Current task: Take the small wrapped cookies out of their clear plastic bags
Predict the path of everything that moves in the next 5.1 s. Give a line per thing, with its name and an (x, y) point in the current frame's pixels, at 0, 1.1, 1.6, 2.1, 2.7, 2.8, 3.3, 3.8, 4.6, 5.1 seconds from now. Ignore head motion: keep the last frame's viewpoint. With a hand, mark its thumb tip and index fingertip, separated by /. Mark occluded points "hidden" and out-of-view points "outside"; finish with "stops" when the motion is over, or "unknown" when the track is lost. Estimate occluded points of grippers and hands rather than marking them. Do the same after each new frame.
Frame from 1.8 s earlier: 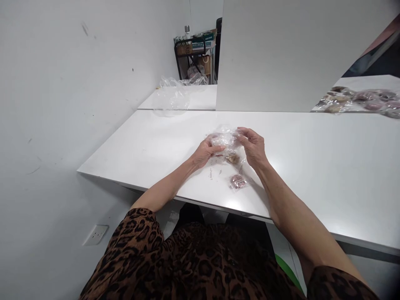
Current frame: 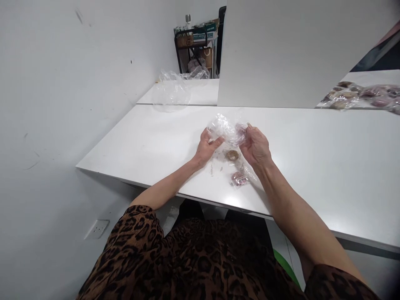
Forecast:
clear plastic bag: (224, 130) (238, 124) (250, 132) (256, 144) (239, 129) (242, 129) (227, 153) (233, 144) (221, 96) (171, 65)
wrapped purple cookie: (241, 132) hidden (258, 133) (254, 131) (248, 128) (249, 126) hidden hidden (235, 143) (239, 136)
right hand: (246, 123)/(247, 130) (227, 141)/(232, 122) (257, 125)/(255, 124) (257, 124)/(258, 127) (240, 124)/(240, 128) (240, 125)/(241, 126) (238, 125)/(231, 128) (238, 124)/(232, 128) (237, 124)/(234, 129) (234, 133)/(241, 126)

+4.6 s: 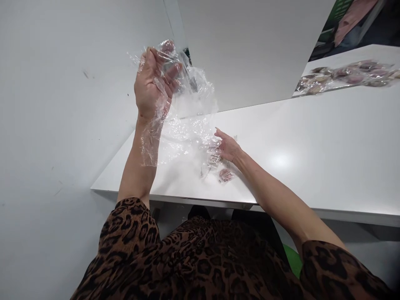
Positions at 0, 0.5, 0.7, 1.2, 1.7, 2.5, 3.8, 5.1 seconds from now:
clear plastic bag: (181, 112) (147, 97) (150, 112) (175, 140) (171, 134) (158, 133) stops
wrapped pink cookie: (226, 175) (226, 175) (226, 175) (226, 175) (226, 175) (226, 175) (226, 175) (217, 146)
wrapped brown cookie: (212, 162) (212, 162) (212, 162) (212, 162) (212, 162) (211, 163) (203, 147) (208, 146)
wrapped purple cookie: (217, 145) (220, 138) (220, 138) (226, 136) (226, 137) (220, 141) hidden hidden
left hand: (145, 53)/(161, 50) (79, 62)/(94, 56) (86, 95)/(96, 94) (160, 141)/(158, 143) (169, 129)/(158, 126) (216, 163)/(210, 158) (210, 147)/(205, 145) (205, 141)/(205, 141)
right hand: (213, 128)/(214, 133) (215, 136)/(220, 129) (213, 137)/(219, 130) (219, 135)/(224, 130) (220, 136)/(225, 130) (215, 144)/(217, 137) unknown

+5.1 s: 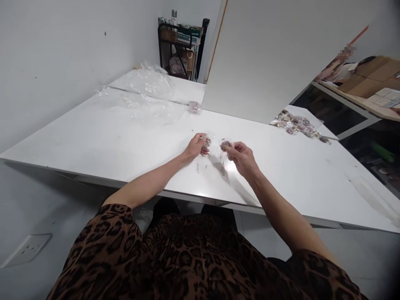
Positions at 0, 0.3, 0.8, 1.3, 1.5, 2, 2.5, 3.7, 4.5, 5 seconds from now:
wrapped pink cookie: (226, 147) (213, 144) (234, 157) hidden hidden hidden hidden hidden hidden hidden
wrapped brown cookie: (206, 142) (206, 144) (231, 155) hidden hidden hidden hidden hidden hidden hidden
clear plastic bag: (194, 107) (194, 107) (194, 107) (194, 107) (194, 107) (194, 107) (196, 108) (193, 134) (201, 138) (217, 138)
left hand: (208, 137)/(207, 137) (208, 136)/(211, 138) (214, 141)/(215, 140) (213, 138)/(212, 139) (213, 139)/(213, 140) (196, 134)/(198, 128) (195, 114)/(198, 104) unknown
right hand: (224, 148)/(232, 149) (211, 139)/(218, 145) (231, 153)/(236, 151) (283, 112)/(289, 114) (231, 140)/(236, 137) (206, 141)/(207, 138) (206, 139)/(206, 138) (212, 139)/(213, 139) (211, 139)/(210, 132) (228, 126)/(231, 134)

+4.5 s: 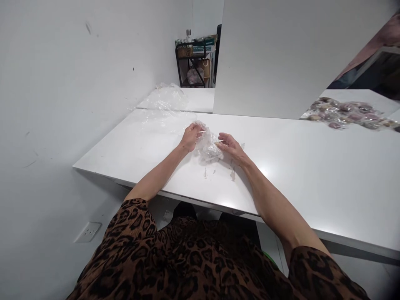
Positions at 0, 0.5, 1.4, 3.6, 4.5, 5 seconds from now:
clear plastic bag: (208, 143) (223, 142) (228, 145) (218, 162) (224, 144) (221, 159)
left hand: (204, 123)/(203, 126) (209, 121)/(210, 123) (215, 132)/(212, 134) (222, 148)/(224, 141) (216, 136)/(215, 132) (224, 138)/(227, 144)
right hand: (217, 143)/(218, 136) (236, 129)/(241, 137) (248, 122)/(245, 131) (227, 124)/(228, 125) (249, 132)/(255, 134) (237, 126)/(241, 131)

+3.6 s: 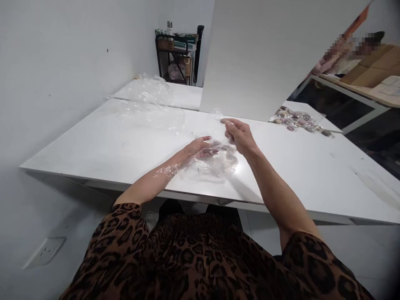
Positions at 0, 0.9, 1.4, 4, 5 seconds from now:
clear plastic bag: (212, 157) (216, 140) (214, 154) (228, 125) (244, 104)
wrapped pink cookie: hidden hidden hidden (201, 143) (206, 163)
wrapped brown cookie: hidden hidden hidden (212, 142) (227, 151)
left hand: (214, 144)/(215, 138) (208, 133)/(206, 129) (216, 135)/(218, 140) (204, 136)/(205, 135) (205, 128)/(199, 118)
right hand: (225, 120)/(222, 122) (238, 129)/(242, 132) (228, 124)/(232, 128) (255, 118)/(252, 121) (305, 49)/(282, 68)

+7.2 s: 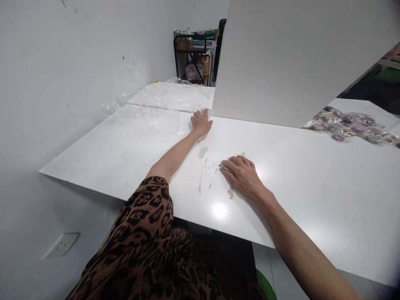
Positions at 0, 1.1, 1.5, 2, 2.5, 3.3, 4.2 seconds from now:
wrapped pink cookie: (233, 166) (245, 163) (245, 163) (245, 163) (245, 163) hidden hidden
wrapped brown cookie: (241, 160) (235, 169) (235, 169) hidden hidden hidden hidden
clear plastic bag: (205, 115) (209, 157) (215, 159) (209, 153) (216, 149) (213, 158) (224, 158)
left hand: (211, 121)/(207, 111) (203, 140)/(201, 130) (216, 155)/(216, 141) (208, 123)/(205, 130) (236, 95)/(231, 103) (215, 147)/(212, 155) (219, 114)/(221, 124)
right hand: (223, 170)/(220, 165) (288, 155)/(289, 147) (347, 163)/(365, 158) (224, 161)/(229, 149) (211, 156)/(218, 146) (226, 143)/(229, 148) unknown

